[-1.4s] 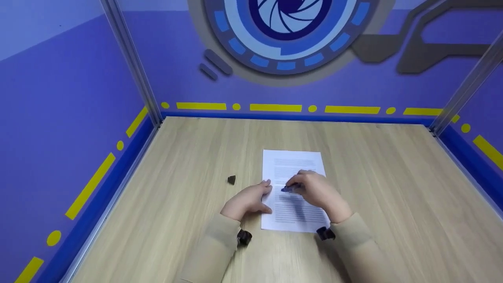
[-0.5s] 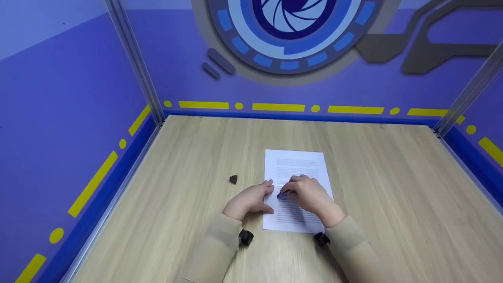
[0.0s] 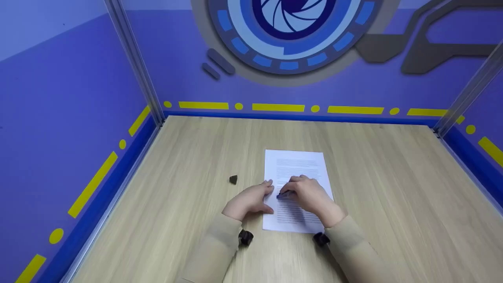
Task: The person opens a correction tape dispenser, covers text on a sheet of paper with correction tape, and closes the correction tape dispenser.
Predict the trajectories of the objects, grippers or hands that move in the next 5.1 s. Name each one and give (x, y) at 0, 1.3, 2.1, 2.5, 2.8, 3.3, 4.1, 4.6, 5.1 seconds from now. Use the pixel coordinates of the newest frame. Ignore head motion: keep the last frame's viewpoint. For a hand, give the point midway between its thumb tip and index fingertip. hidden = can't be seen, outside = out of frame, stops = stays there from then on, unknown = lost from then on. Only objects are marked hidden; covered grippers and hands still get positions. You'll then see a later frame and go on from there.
blue correction tape dispenser: (286, 193) (284, 194) (285, 194) (287, 194) (288, 194) (289, 194) (293, 194) (296, 193) (299, 194)
right hand: (289, 196) (286, 196) (287, 196) (288, 196) (290, 196) (291, 196) (294, 196) (297, 197) (300, 197)

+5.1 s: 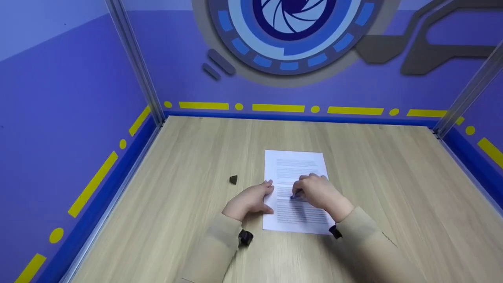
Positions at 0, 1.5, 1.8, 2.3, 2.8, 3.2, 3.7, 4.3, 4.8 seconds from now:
blue correction tape dispenser: (299, 194) (306, 195) (308, 195) (310, 195) (312, 195) (314, 195) (315, 195) (318, 196) (320, 196)
right hand: (300, 197) (309, 196) (311, 196) (312, 196) (314, 196) (315, 197) (316, 198) (320, 197) (323, 197)

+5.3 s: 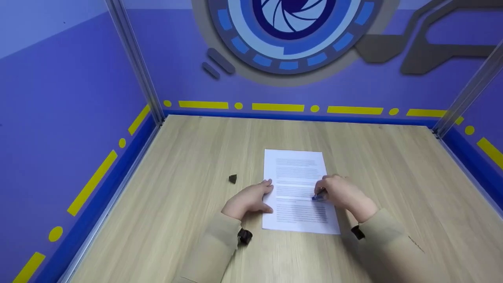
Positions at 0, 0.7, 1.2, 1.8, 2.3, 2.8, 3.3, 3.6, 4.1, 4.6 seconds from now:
blue correction tape dispenser: (321, 194) (324, 195) (327, 195) (330, 195) (332, 195) (334, 195) (336, 195) (339, 191) (332, 193) (331, 194)
right hand: (324, 197) (327, 197) (330, 197) (332, 197) (334, 197) (336, 197) (339, 198) (341, 195) (334, 197) (333, 198)

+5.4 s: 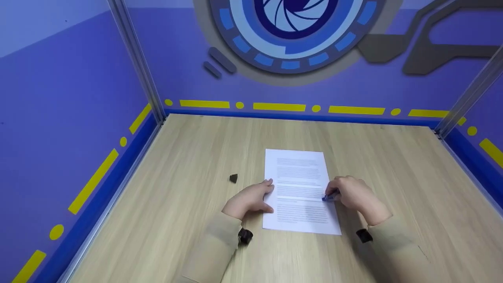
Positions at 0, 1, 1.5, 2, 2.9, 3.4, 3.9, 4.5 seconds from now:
blue correction tape dispenser: (333, 195) (339, 192) (329, 181) (317, 180) (297, 189) stops
small dark dispenser cap: (233, 178) (233, 178) (233, 178) (233, 178) hidden hidden hidden (258, 177)
left hand: (276, 200) (276, 200) (276, 201) (274, 205) (245, 179) (239, 182) (238, 184) (267, 180)
right hand: (334, 198) (340, 196) (329, 182) (314, 178) (296, 185) stops

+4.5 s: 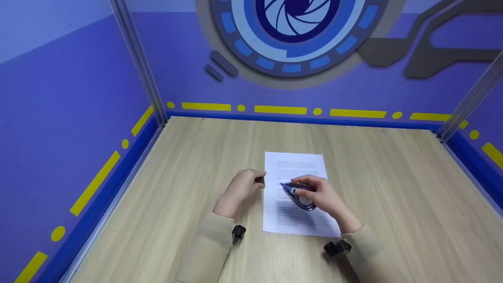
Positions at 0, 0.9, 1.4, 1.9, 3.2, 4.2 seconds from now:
small dark dispenser cap: (259, 180) (276, 184) (280, 188) (282, 190) stops
left hand: (268, 183) (284, 186) (287, 191) stops

